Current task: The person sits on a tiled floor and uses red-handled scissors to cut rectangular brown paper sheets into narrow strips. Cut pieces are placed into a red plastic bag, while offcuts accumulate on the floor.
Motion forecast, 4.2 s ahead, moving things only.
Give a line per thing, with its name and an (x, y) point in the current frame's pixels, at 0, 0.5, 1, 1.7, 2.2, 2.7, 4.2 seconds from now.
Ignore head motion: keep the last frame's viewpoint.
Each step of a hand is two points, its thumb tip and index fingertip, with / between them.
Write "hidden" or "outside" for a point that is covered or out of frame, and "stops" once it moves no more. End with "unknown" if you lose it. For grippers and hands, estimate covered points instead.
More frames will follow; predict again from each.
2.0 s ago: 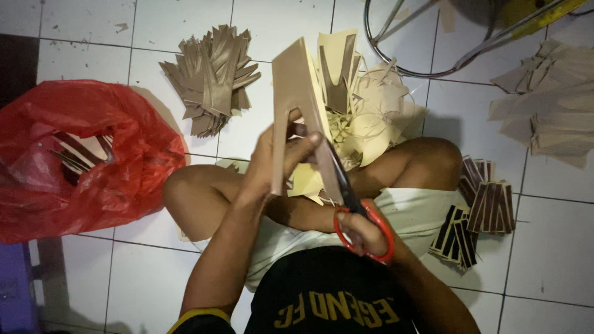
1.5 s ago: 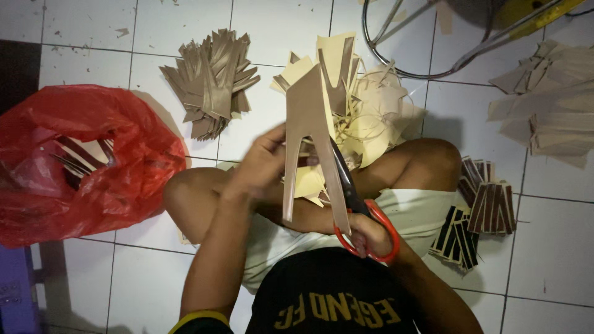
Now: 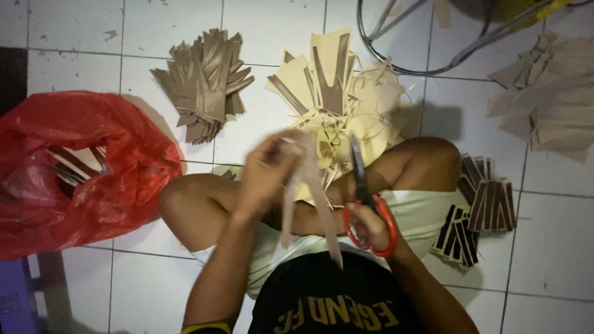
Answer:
red-handled scissors: (365, 199) (380, 199) (383, 200) (364, 179) (345, 158) (346, 167) (358, 183)
forked brown sheet piece: (304, 172) (184, 97) (241, 86) stops
forked brown sheet piece with cream backing: (295, 85) (295, 85) (284, 74) (243, 59) (253, 62) (272, 74) (312, 159)
left hand: (292, 151)/(290, 134) (180, 110)/(152, 105) (317, 93)/(278, 90) (258, 76)/(262, 76) (300, 103)/(304, 95) (310, 117)/(314, 110) (332, 153)/(330, 155)
right hand: (354, 206)/(359, 225) (368, 204)/(369, 213) (367, 201)/(367, 209) (351, 186)/(352, 196) (335, 170)/(335, 183) (340, 179)/(342, 190) (348, 192)/(337, 205)

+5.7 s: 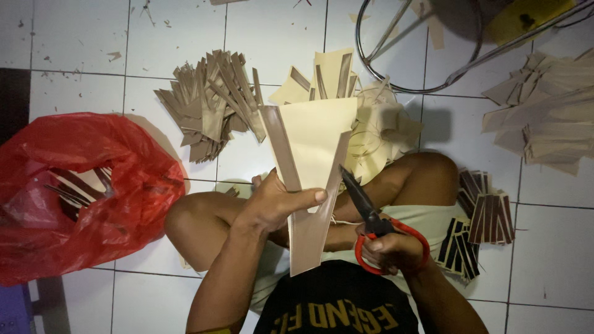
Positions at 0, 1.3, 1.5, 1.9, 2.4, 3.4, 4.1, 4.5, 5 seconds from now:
red-handled scissors: (375, 221) (373, 177) (352, 201) (353, 192) (350, 207) (348, 210) (349, 214) (354, 218) (358, 213)
forked brown sheet piece with cream backing: (309, 195) (271, 167) (251, 135) (259, 141) (305, 94) (319, 129) (317, 140) (317, 150) (326, 150)
left hand: (320, 194)/(326, 173) (329, 173)/(330, 166) (310, 141)/(312, 134) (323, 152)/(326, 146) (316, 151)/(318, 135) (311, 150)/(311, 133) (306, 151)/(306, 140) (300, 146)/(294, 128) (304, 158)/(301, 145)
right hand: (375, 244)/(380, 248) (349, 175)/(342, 185) (339, 209)/(337, 217) (339, 199)/(339, 203) (342, 220)/(346, 232) (339, 222)/(348, 236) (339, 227)/(347, 239) (343, 231)/(348, 243) (347, 225)/(358, 237)

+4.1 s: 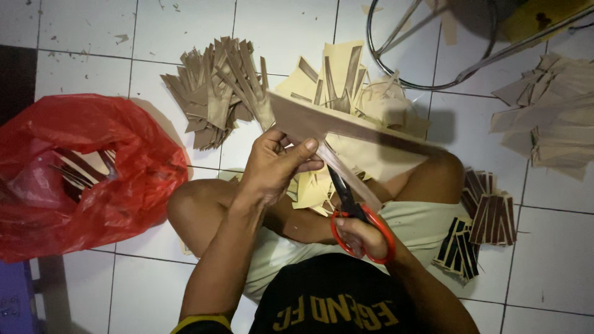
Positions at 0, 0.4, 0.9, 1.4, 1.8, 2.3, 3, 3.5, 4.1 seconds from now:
red-handled scissors: (351, 208) (356, 212) (361, 207) (369, 215) (366, 217) (362, 204) (362, 204) (357, 200) (381, 179)
forked brown sheet piece with cream backing: (323, 132) (323, 142) (332, 142) (333, 162) (337, 164) (349, 174) (353, 197) (355, 222) (344, 210)
left hand: (311, 142)/(312, 131) (306, 136)/(300, 118) (309, 149)/(306, 135) (319, 157)/(323, 140) (324, 159)/(326, 144) (338, 169)/(328, 129) (332, 161)/(328, 126) (333, 153)/(328, 125) (313, 140)/(305, 119)
right hand: (341, 221)/(348, 233) (345, 224)/(349, 237) (349, 219)/(359, 232) (360, 228)/(375, 244) (357, 230)/(365, 242) (351, 222)/(351, 235) (355, 213)/(339, 214) (353, 223)/(336, 229) (370, 188)/(362, 202)

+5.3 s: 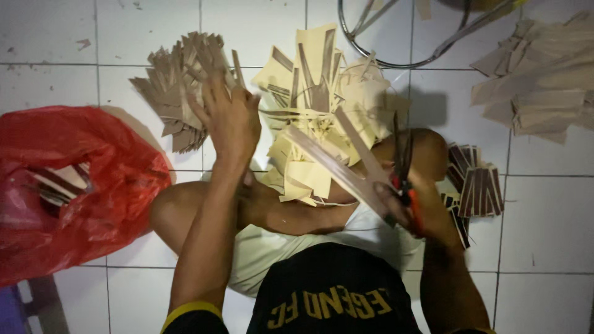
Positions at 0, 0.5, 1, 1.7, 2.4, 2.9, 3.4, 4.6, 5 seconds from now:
red-handled scissors: (404, 184) (465, 144) (337, 198) (343, 197) (347, 185) (350, 178) (353, 194) (345, 181) (344, 188)
forked brown sheet piece with cream backing: (369, 186) (331, 125) (265, 57) (267, 54) (297, 74) (308, 93) (296, 126) (310, 151) (310, 153)
left hand: (252, 99)/(251, 94) (318, 165)/(321, 154) (303, 119)/(293, 112) (305, 123)/(297, 116) (326, 145)/(317, 143) (333, 163)/(326, 160) (272, 129)/(274, 108) (314, 137)/(301, 103) (312, 135)/(301, 105)
right hand: (378, 188)/(382, 179) (434, 150)/(424, 156) (330, 209)/(333, 221) (334, 208)/(341, 223) (351, 187)/(340, 214) (355, 181)/(340, 206) (355, 197)/(356, 223) (342, 184)/(333, 206) (345, 189)/(332, 210)

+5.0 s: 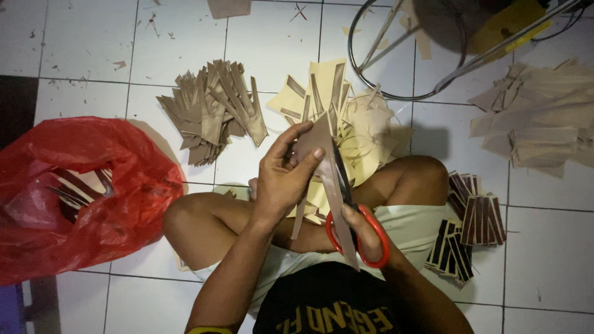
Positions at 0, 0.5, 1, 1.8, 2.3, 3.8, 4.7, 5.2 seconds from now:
red-handled scissors: (349, 206) (364, 197) (352, 210) (353, 211) (352, 218) (372, 210) (383, 218) (398, 211)
forked brown sheet piece with cream backing: (318, 169) (325, 179) (327, 177) (275, 147) (292, 144) (245, 138) (244, 114) (249, 109)
left hand: (321, 153)/(312, 125) (327, 164)/(318, 133) (325, 163)/(324, 151) (279, 160)/(264, 109) (315, 166)/(283, 109) (245, 142)/(237, 129) (255, 130)/(242, 135) (265, 115)/(235, 123)
right hand: (349, 207)/(336, 227) (361, 198)/(346, 224) (343, 211)/(339, 227) (344, 221)/(345, 233) (337, 228)/(332, 226) (359, 214)/(358, 226) (371, 219)/(375, 233) (380, 213)/(384, 219)

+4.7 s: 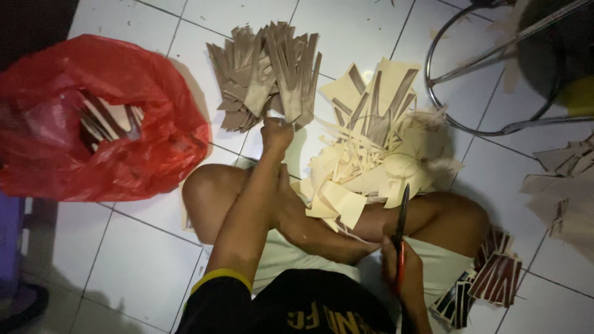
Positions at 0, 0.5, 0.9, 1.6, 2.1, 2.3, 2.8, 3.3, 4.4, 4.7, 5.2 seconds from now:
red-handled scissors: (399, 243) (415, 239) (410, 230) (421, 242) (412, 247) (412, 248) (391, 236) (391, 249) (390, 248) (390, 243) (387, 243)
forked brown sheet piece: (299, 95) (299, 87) (275, 73) (266, 85) stops
forked brown sheet piece with cream backing: (291, 91) (298, 87) (273, 70) (265, 82) stops
forked brown sheet piece with cream backing: (386, 104) (386, 104) (386, 104) (385, 102) (390, 98) (375, 92) (348, 103) (377, 127) (381, 161) (384, 183) (376, 189)
left hand: (297, 112)/(281, 111) (312, 98)/(279, 96) (288, 80)/(262, 65) (369, 125)/(359, 104) (381, 113)/(365, 100) (369, 113)/(358, 100) (367, 154)/(369, 139) (386, 185)/(390, 171) (392, 183)/(387, 171) (395, 184)/(393, 176) (389, 183)/(389, 173)
right hand: (387, 240)/(386, 254) (396, 236)/(397, 242) (399, 231)/(402, 224) (407, 241)/(414, 239) (399, 246)/(398, 253) (398, 248)/(397, 257) (373, 245)/(376, 249) (378, 262)/(374, 274) (373, 256)/(367, 268) (379, 250)/(367, 266) (379, 249)/(362, 262)

